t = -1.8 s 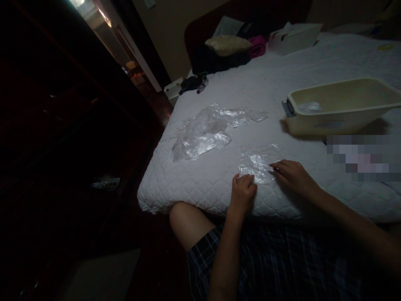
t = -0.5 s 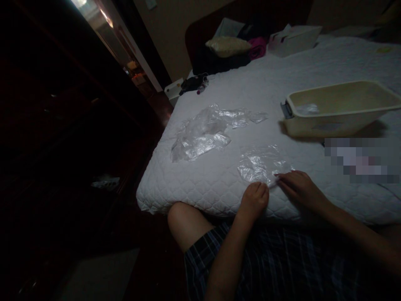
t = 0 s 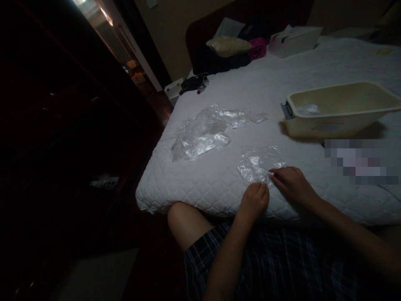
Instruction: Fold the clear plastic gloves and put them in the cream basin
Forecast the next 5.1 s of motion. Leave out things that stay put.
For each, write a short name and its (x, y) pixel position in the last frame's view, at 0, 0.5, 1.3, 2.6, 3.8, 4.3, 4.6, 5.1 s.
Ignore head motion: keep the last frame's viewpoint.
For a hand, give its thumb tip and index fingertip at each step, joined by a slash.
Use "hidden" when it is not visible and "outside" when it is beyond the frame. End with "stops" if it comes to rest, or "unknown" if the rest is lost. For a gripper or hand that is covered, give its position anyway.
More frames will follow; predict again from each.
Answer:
left hand: (267, 193)/(268, 189) (268, 194)/(269, 192) (261, 191)/(260, 182) (263, 193)/(263, 183) (270, 195)/(266, 183) (271, 194)/(264, 177) stops
right hand: (271, 177)/(268, 173) (274, 179)/(269, 177) (271, 183)/(265, 180) (302, 180)/(293, 173) (291, 175)/(286, 171) (302, 170)/(294, 167) (300, 175)/(293, 171) (297, 178)/(288, 176)

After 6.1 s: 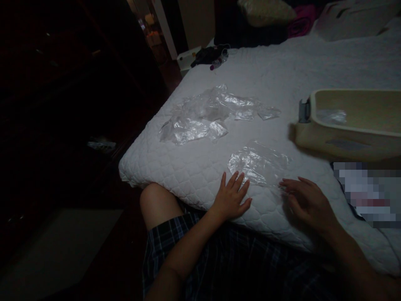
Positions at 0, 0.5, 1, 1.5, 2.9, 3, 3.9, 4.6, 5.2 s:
clear plastic glove: (258, 165) (258, 164) (256, 164) (257, 163) (257, 172) (257, 173) (257, 173) (256, 176) (256, 177)
right hand: (288, 195)/(283, 190) (278, 181)/(272, 172) (264, 171)/(263, 164) (265, 184)/(259, 176) (277, 192)/(271, 186) (281, 190)/(275, 184) (285, 164)/(281, 165) (281, 169)/(282, 167) (284, 169)/(283, 166)

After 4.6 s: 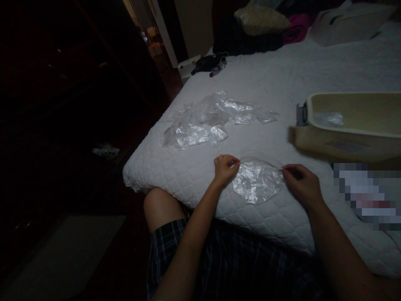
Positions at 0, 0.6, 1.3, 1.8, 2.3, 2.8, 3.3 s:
clear plastic glove: (258, 179) (258, 180) (258, 182) (253, 183) (251, 184) stops
left hand: (238, 163)/(239, 163) (236, 164)/(240, 162) (235, 164)/(241, 164) (237, 164)/(241, 165) (241, 183)/(248, 172) (235, 183)/(241, 174) (233, 184)/(235, 177)
right hand: (283, 172)/(283, 169) (285, 171)/(284, 168) (291, 178)/(283, 173) (257, 188)/(257, 169) (254, 192)/(255, 174) (270, 184)/(264, 170) (273, 178)/(278, 179)

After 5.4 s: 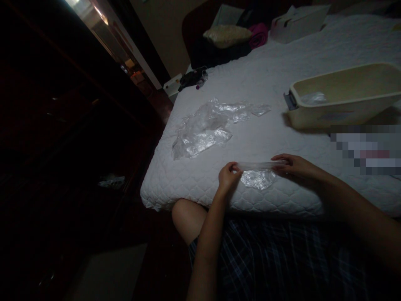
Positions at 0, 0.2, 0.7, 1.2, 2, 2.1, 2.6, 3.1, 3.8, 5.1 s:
left hand: (241, 172)/(237, 164) (242, 172)/(239, 166) (239, 174)/(243, 172) (242, 176)/(246, 175) (251, 188)/(252, 175) (250, 189)/(250, 177) (256, 198)/(255, 182) (256, 197)/(255, 182) (255, 196)/(254, 181) (262, 199)/(261, 185)
right hand: (272, 168)/(271, 162) (272, 169)/(273, 166) (274, 166)/(274, 164) (271, 168)/(261, 157) (254, 196)/(249, 176) (256, 196)/(250, 176) (264, 195)/(255, 175) (280, 174)/(281, 155) (277, 173)/(271, 157) (272, 185)/(259, 175)

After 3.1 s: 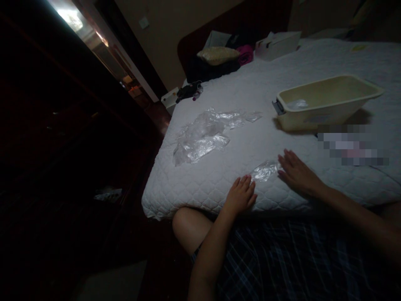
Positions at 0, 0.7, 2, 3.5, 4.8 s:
clear plastic glove: (263, 171) (261, 170) (254, 170) stops
left hand: (257, 196)/(255, 183) (256, 196)/(253, 182) (263, 197)/(261, 184) (250, 177)/(250, 177) (250, 174)/(248, 177)
right hand: (277, 173)/(276, 155) (274, 173)/(267, 158) (271, 184)/(258, 174) (265, 176)/(259, 174) (260, 169)/(262, 169)

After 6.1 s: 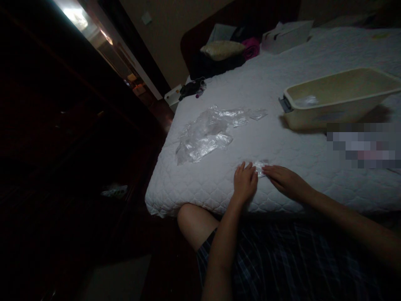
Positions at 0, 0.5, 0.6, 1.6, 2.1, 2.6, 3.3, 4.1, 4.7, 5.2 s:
clear plastic glove: (260, 168) (265, 172) (265, 172) (258, 172) (292, 147) (355, 81) (325, 117) (311, 106) (307, 102) (307, 102)
left hand: (256, 174)/(257, 168) (259, 178)/(260, 174) (259, 178)/(261, 176) (253, 172)/(252, 173) (253, 178)/(253, 175) (250, 171)/(252, 166) (246, 171)/(249, 167) (247, 170)/(249, 168) (247, 172)/(250, 170) (232, 144)/(231, 139)
right hand: (270, 177)/(261, 173) (275, 175)/(267, 171) (275, 176)/(267, 172) (261, 167)/(262, 169) (295, 139)/(297, 138) (361, 78)/(363, 74) (326, 110)/(332, 102) (322, 95)/(326, 94) (257, 161)/(250, 158) (258, 160)/(254, 157)

